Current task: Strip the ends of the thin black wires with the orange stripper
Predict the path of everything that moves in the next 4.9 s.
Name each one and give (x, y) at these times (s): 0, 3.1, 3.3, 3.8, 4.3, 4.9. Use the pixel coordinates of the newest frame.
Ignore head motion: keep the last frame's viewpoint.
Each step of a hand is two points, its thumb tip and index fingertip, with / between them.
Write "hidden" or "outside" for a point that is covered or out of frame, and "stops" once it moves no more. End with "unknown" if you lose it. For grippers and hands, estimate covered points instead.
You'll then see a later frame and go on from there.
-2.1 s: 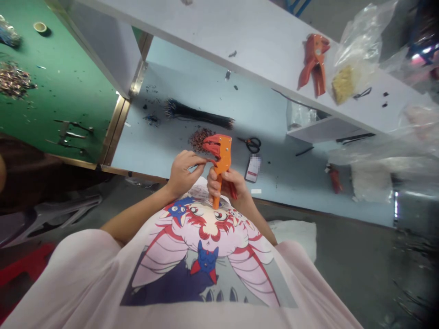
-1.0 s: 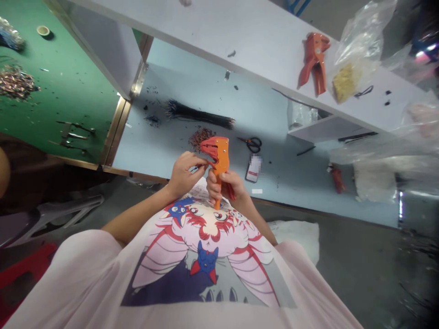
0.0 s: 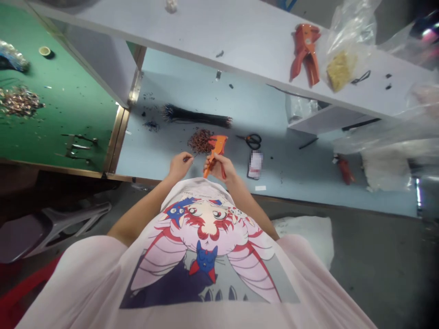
orange wire stripper: (217, 153) (207, 164) (205, 154) (219, 164) (225, 168) (228, 169)
thin black wire: (194, 155) (190, 142) (180, 150) (198, 149) (200, 152) (203, 155)
left hand: (192, 160)/(193, 161) (188, 138)/(187, 140) (179, 147)/(176, 148) (194, 152)/(191, 150) (194, 156)/(195, 156) (196, 159)/(197, 159)
right hand: (213, 155)/(210, 161) (206, 176)/(206, 174) (202, 166)/(204, 163) (217, 176)/(211, 171) (226, 187)/(213, 181) (225, 186)/(217, 187)

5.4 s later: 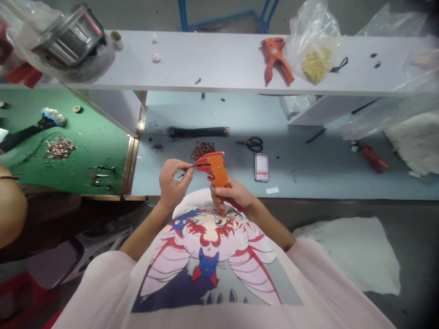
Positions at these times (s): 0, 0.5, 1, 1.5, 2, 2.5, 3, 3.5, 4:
orange wire stripper: (219, 175) (222, 172) (219, 175) (215, 177) (214, 180) (215, 179) (216, 178) (214, 173) (225, 158)
thin black wire: (197, 165) (194, 164) (191, 164) (192, 166) (194, 169) (194, 169) (195, 167) (194, 165) (202, 174)
left hand: (191, 168)/(192, 169) (190, 168)/(190, 168) (186, 167)/(186, 168) (187, 169)/(187, 170) (189, 171)/(189, 172) (188, 171)/(188, 173) (190, 171)/(190, 170) (189, 168)/(189, 168) (198, 177)/(198, 177)
right hand: (214, 191)/(220, 199) (218, 187)/(214, 189) (217, 193)/(210, 190) (215, 198)/(206, 193) (212, 198)/(206, 195) (212, 198)/(209, 198) (210, 196)/(213, 200) (213, 189)/(209, 188) (207, 176)/(210, 172)

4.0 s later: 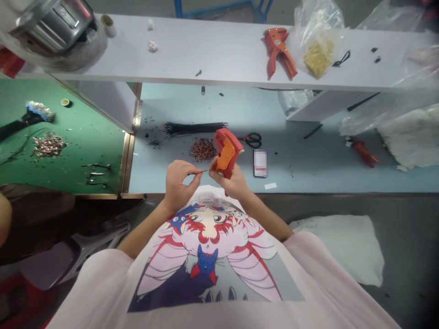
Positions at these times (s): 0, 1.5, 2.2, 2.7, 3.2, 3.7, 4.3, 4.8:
orange wire stripper: (227, 154) (216, 156) (218, 164) (225, 168) (224, 169) (221, 169) (237, 156) (239, 150)
thin black wire: (204, 171) (195, 159) (196, 154) (201, 157) (200, 158) (198, 160) (199, 162) (205, 171)
left hand: (199, 174)/(200, 174) (197, 161)/(196, 161) (190, 158)/(190, 157) (194, 161)/(198, 159) (192, 162)/(196, 160) (192, 162)/(193, 161) (192, 166)/(193, 165) (196, 174)/(198, 173)
right hand: (209, 173)/(212, 169) (217, 168)/(215, 164) (217, 178)/(209, 173) (228, 183)/(214, 181) (223, 183)/(217, 184) (215, 183)/(221, 189) (221, 172)/(222, 164) (220, 165)/(223, 163)

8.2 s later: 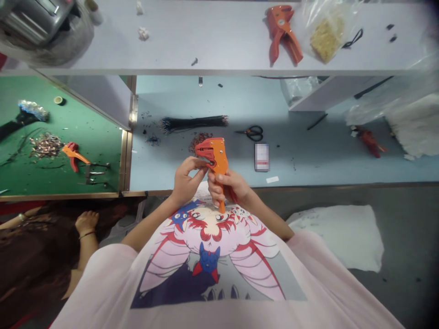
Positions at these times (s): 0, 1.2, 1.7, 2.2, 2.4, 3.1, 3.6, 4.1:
orange wire stripper: (219, 164) (233, 171) (226, 159) (221, 159) (226, 163) (219, 167) stops
thin black wire: (209, 164) hidden (198, 151) (199, 153) (200, 153) (200, 157) stops
left hand: (206, 167)/(210, 166) (199, 165)/(198, 165) (197, 151)/(195, 152) (197, 154)/(196, 155) (195, 155)/(195, 154) (195, 160)/(197, 161) stops
right hand: (217, 176)/(214, 180) (230, 169)/(232, 170) (218, 169)/(219, 163) (215, 177)/(214, 167) (222, 180)/(218, 174) (217, 186)/(211, 179) (216, 184)/(215, 185) (213, 182)/(220, 190)

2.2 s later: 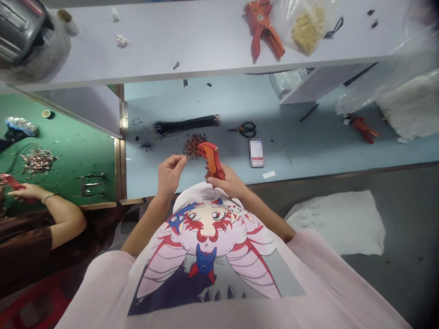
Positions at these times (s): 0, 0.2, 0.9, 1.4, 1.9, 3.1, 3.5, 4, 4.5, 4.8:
orange wire stripper: (213, 161) (217, 165) (210, 170) (212, 170) (210, 170) (218, 164) (213, 169) stops
left hand: (188, 159)/(187, 159) (186, 160)/(186, 158) (186, 165)/(188, 165) (187, 165)/(189, 165) (186, 166)/(188, 165) stops
right hand: (208, 180)/(207, 169) (214, 183)/(211, 176) (209, 190)/(204, 182) (208, 187)/(208, 188) (205, 185)/(214, 192) (213, 187)/(208, 178) (212, 195)/(204, 186) (210, 195)/(204, 189) (210, 192)/(207, 191) (207, 189)/(213, 196)

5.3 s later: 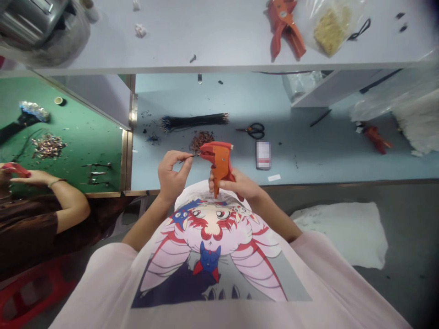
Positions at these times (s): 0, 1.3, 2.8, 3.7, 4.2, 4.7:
orange wire stripper: (222, 164) (224, 138) (218, 165) (218, 165) (216, 167) (216, 169)
right hand: (218, 183)/(213, 179) (220, 154)/(222, 147) (213, 186)/(211, 183) (213, 184)/(214, 186) (208, 185)/(211, 187) (209, 190)/(214, 192)

